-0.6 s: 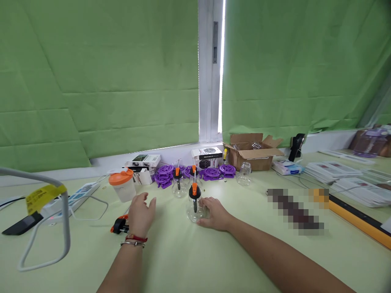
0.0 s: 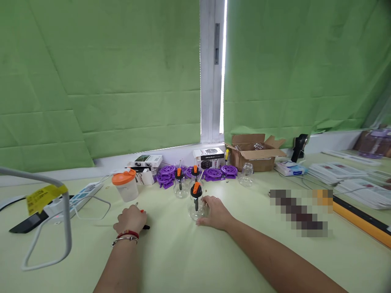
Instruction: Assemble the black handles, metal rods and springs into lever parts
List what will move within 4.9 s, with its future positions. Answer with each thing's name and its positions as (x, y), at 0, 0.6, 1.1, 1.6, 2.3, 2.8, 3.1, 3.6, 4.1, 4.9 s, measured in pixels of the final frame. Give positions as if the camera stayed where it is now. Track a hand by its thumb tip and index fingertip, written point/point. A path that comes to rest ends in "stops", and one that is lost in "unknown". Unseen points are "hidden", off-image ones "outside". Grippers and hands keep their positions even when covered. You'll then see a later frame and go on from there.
clear oil bottle with black and orange pump: (196, 202) (179, 197) stops
black pump head with orange lever: (141, 221) (146, 218) (149, 220) (152, 219) (154, 215) (152, 212) (150, 206) (165, 214) (178, 221) (188, 223)
clear plastic bottle: (246, 174) (246, 174) (246, 174) (246, 174) (246, 173) (247, 175) (241, 179) (218, 207) (221, 218) (218, 224)
left hand: (143, 212)/(138, 213) (151, 209)/(143, 210) (149, 210)/(146, 213) (150, 217)/(148, 217) (151, 216)/(151, 214) (155, 210)/(152, 209) (156, 199)/(151, 202) (169, 201)/(163, 208) (180, 207)/(176, 214) (193, 221)/(187, 221)
right hand: (198, 224)/(202, 203) (171, 209)/(187, 200) (171, 205)/(187, 197) (209, 192)/(215, 193) (237, 181)/(255, 175) (240, 181)/(254, 177) (235, 186)/(247, 178) (218, 218)/(220, 196) (233, 227)/(220, 205) (230, 232)/(215, 210)

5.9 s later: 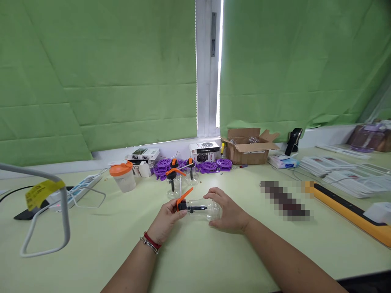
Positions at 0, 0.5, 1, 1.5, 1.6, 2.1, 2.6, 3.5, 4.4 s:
right hand: (213, 224)/(205, 199) (213, 225)/(204, 199) (212, 223)/(204, 200) (211, 223)/(204, 199) (211, 223)/(204, 199) (211, 226)/(204, 198) (210, 218)/(206, 197) (213, 208)/(206, 195) (213, 201)/(208, 198)

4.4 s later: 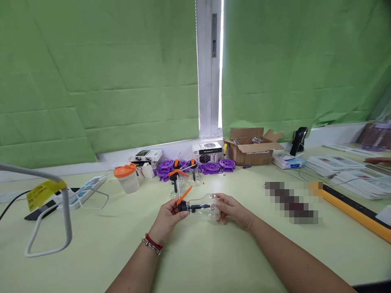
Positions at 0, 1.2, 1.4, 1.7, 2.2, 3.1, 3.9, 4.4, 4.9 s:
right hand: (217, 203)/(211, 199) (218, 198)/(213, 209) (217, 210)/(212, 189) (215, 211)/(211, 195) (217, 203)/(211, 194) (216, 205)/(210, 194) (216, 199)/(209, 205) (214, 218)/(210, 191) (215, 209)/(207, 201)

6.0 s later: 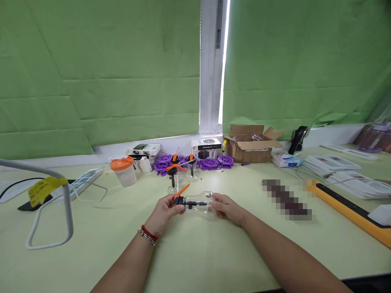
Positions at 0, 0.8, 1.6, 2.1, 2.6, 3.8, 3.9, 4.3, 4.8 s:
black pump head with orange lever: (183, 200) (182, 200) (183, 200) (189, 200) hidden (195, 175) (195, 175) (194, 176) (207, 173)
clear plastic bottle: (202, 203) (201, 203) (201, 203) (201, 202) hidden (196, 189) (196, 189) (195, 190) (206, 186)
left hand: (184, 206)/(185, 202) (185, 207)/(186, 200) (185, 207)/(186, 199) (190, 209)/(187, 194) (177, 196)/(173, 189) (178, 200)/(163, 193) (178, 199)/(162, 192) (178, 194)/(161, 182) (176, 191)/(164, 182)
right hand: (212, 202)/(206, 202) (211, 202)/(205, 200) (212, 203)/(205, 198) (204, 214)/(200, 190) unknown

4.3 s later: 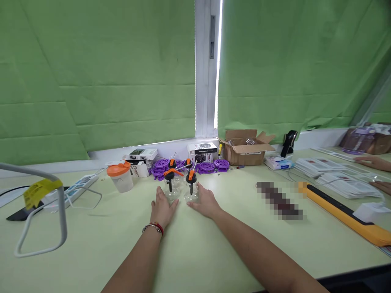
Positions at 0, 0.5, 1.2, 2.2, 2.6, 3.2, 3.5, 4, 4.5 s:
clear oil bottle with black and orange pump: (171, 186) (168, 186) (154, 183) (147, 186) (147, 185) stops
black pump head with orange lever: (191, 180) (204, 177) (207, 167) (159, 180) (156, 178) stops
clear plastic bottle: (192, 194) (203, 190) (207, 177) (161, 193) stops
black pump head with orange lever: (188, 164) (188, 164) (188, 164) (188, 164) (188, 164) (178, 170) (177, 169) (182, 195) (180, 201)
clear plastic bottle: (186, 175) (186, 175) (186, 175) (186, 175) (186, 175) (178, 182) (179, 182) (197, 198) (198, 199)
left hand: (175, 198)/(159, 187) (173, 196)/(162, 187) (160, 192)/(147, 185) (153, 196)/(143, 186) (152, 189)/(133, 178) (162, 189)/(138, 175) (162, 189)/(138, 176) (186, 192)/(183, 195) (178, 191)/(177, 202)
right hand: (189, 203)/(197, 184) (201, 198)/(207, 184) (207, 187)/(210, 176) (158, 208)/(169, 189) (185, 181)/(195, 172) (174, 190)/(184, 180) (176, 190)/(186, 179) (202, 210)/(201, 189) (206, 207)/(201, 188)

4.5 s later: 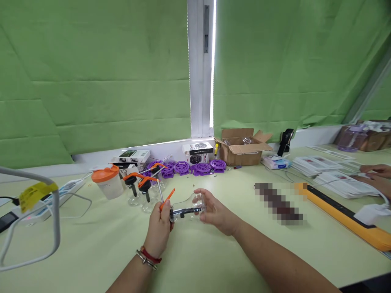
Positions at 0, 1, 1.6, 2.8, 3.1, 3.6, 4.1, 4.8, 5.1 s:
black pump head with orange lever: (172, 212) (177, 209) (172, 207) (175, 210) (177, 212) (180, 208) (182, 203) stops
clear plastic bottle: (192, 211) (198, 208) (192, 205) (222, 182) stops
left hand: (170, 200)/(170, 212) (175, 205)/(172, 209) (168, 201)/(167, 210) (174, 203)/(173, 212) (176, 204)/(175, 209) (181, 207)/(177, 204) (197, 230)/(175, 192) (200, 234)/(176, 191) (198, 228)/(176, 191)
right hand: (202, 218)/(196, 195) (206, 191)/(195, 201) (205, 216)/(199, 191) (218, 191)/(228, 181) (219, 188)/(235, 171) (188, 221)/(192, 228) (185, 215)/(187, 225) (187, 213)/(184, 218) (188, 210)/(183, 218)

